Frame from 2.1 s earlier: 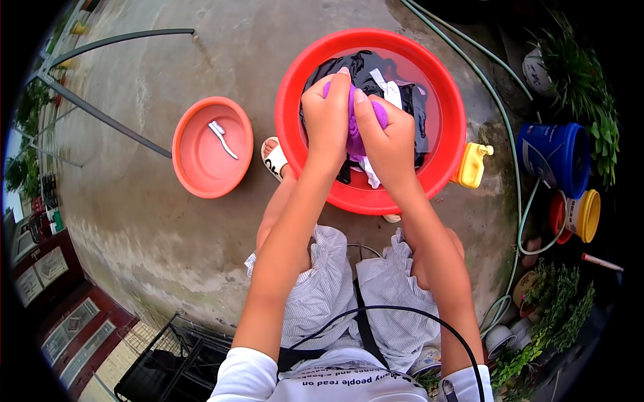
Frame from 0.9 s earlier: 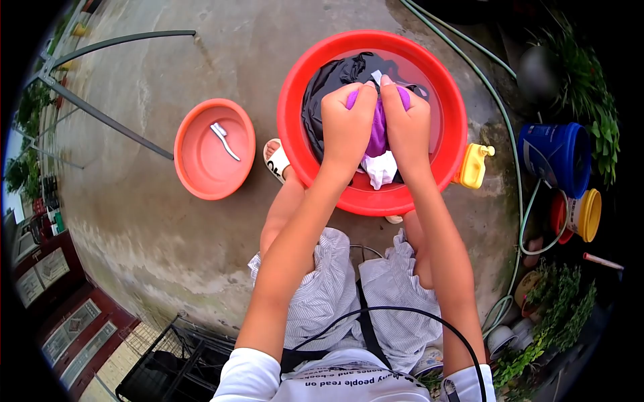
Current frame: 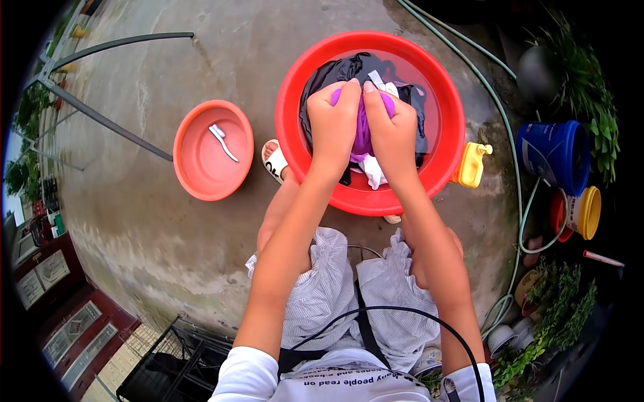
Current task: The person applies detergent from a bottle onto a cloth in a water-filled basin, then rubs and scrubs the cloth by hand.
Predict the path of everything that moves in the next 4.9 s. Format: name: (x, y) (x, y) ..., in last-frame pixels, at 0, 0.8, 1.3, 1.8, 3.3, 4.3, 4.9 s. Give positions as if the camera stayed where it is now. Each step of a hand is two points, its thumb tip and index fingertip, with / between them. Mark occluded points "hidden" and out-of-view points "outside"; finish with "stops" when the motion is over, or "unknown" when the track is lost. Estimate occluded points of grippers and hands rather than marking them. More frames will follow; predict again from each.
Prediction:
purple cloth: (362, 125) (381, 124) (354, 124) (355, 125) (337, 121) (383, 113) (376, 120)
left hand: (354, 83)/(357, 108) (375, 101)/(376, 125) (345, 81)/(349, 103) (342, 80)/(343, 106) (327, 75)/(328, 102) (381, 102)/(380, 124) (368, 92)/(369, 114)
right hand: (367, 86)/(369, 119) (380, 78)/(381, 109) (357, 93)/(361, 121) (361, 90)/(364, 120) (336, 112)/(347, 139) (386, 75)/(386, 107) (378, 78)/(378, 109)

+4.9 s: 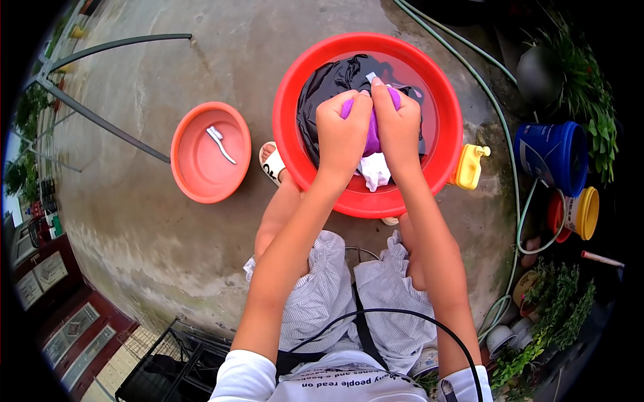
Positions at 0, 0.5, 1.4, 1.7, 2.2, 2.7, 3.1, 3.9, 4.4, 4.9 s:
purple cloth: (373, 124) (342, 129) (381, 113) (347, 129) (371, 128) (383, 120) (348, 131) (372, 129) (346, 131) (358, 128)
left hand: (366, 95)/(367, 117) (331, 83)/(334, 108) (381, 110)/(376, 134) (334, 83)/(335, 108) (362, 93)/(358, 116) (383, 109)/(383, 130) (340, 84)/(346, 107) (363, 101)/(362, 123) (338, 83)/(340, 104) (350, 86)/(351, 108)
right hand: (376, 81)/(376, 112) (345, 102)/(351, 130) (386, 79)/(386, 112) (350, 102)/(355, 132) (375, 82)/(376, 116) (385, 79)/(386, 111) (351, 104)/(358, 132) (373, 84)/(375, 118) (349, 106)/(353, 134) (361, 93)/(365, 122)

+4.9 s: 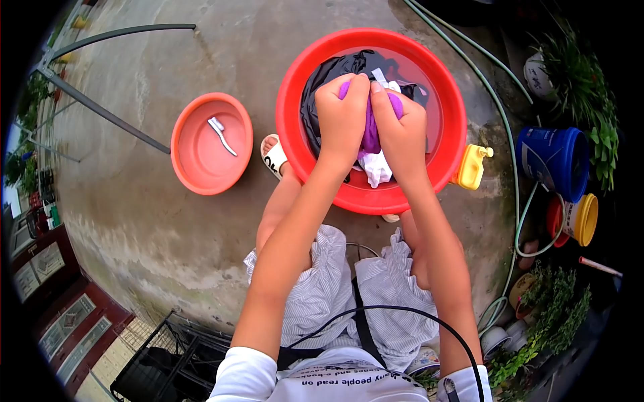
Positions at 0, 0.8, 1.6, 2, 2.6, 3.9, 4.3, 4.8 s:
purple cloth: (369, 123) (360, 124) (374, 124) (376, 124) (388, 124) (374, 123) (393, 111) (367, 125)
left hand: (362, 79)/(363, 102) (352, 73)/(355, 97) (370, 86)/(367, 110) (367, 84)/(366, 109) (382, 95)/(375, 119) (363, 83)/(360, 106) (398, 110)/(389, 131) (361, 81)/(358, 106)
right hand: (374, 87)/(376, 117) (364, 100)/(369, 128) (379, 86)/(378, 116) (381, 84)/(383, 115) (391, 79)/(392, 110) (381, 85)/(382, 118) (397, 75)/(398, 106) (372, 87)/(370, 116)

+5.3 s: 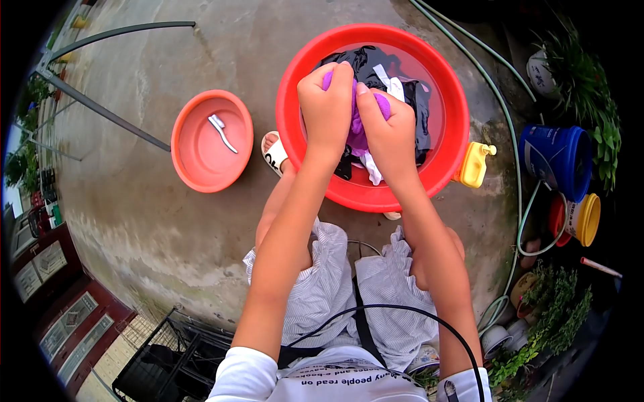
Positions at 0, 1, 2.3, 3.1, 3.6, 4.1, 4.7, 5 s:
purple cloth: (356, 121) (393, 117) (389, 119) (394, 110) (394, 118) (361, 121) (364, 119) (395, 107)
left hand: (343, 66)/(344, 94) (391, 97)/(383, 121) (384, 95)/(378, 119) (394, 99)/(385, 121) (389, 95)/(387, 115) (355, 74)/(354, 100) (353, 74)/(351, 99) (394, 106)/(385, 127)
right hand: (360, 88)/(364, 119) (393, 73)/(394, 104) (390, 74)/(388, 105) (397, 71)/(394, 103) (397, 71)/(399, 103) (371, 89)/(371, 118) (369, 81)/(370, 114) (398, 70)/(397, 105)

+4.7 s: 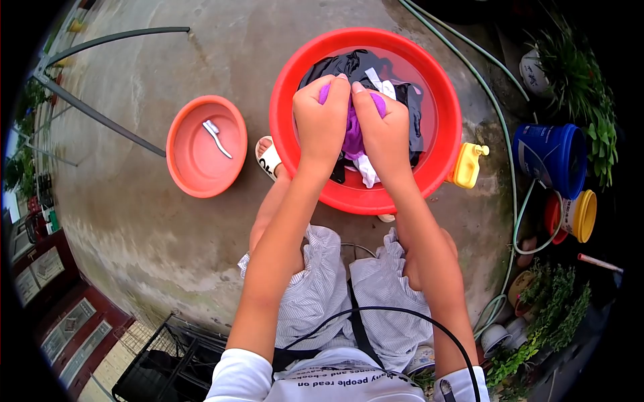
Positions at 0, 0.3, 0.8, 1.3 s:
purple cloth: (353, 124) (383, 111) (364, 124) (349, 124)
left hand: (342, 80)/(340, 104) (382, 110)/(374, 131) (358, 89)/(355, 114) (341, 81)/(341, 104)
right hand: (357, 86)/(359, 118) (386, 74)/(385, 108) (370, 84)/(369, 116) (355, 95)/(358, 125)

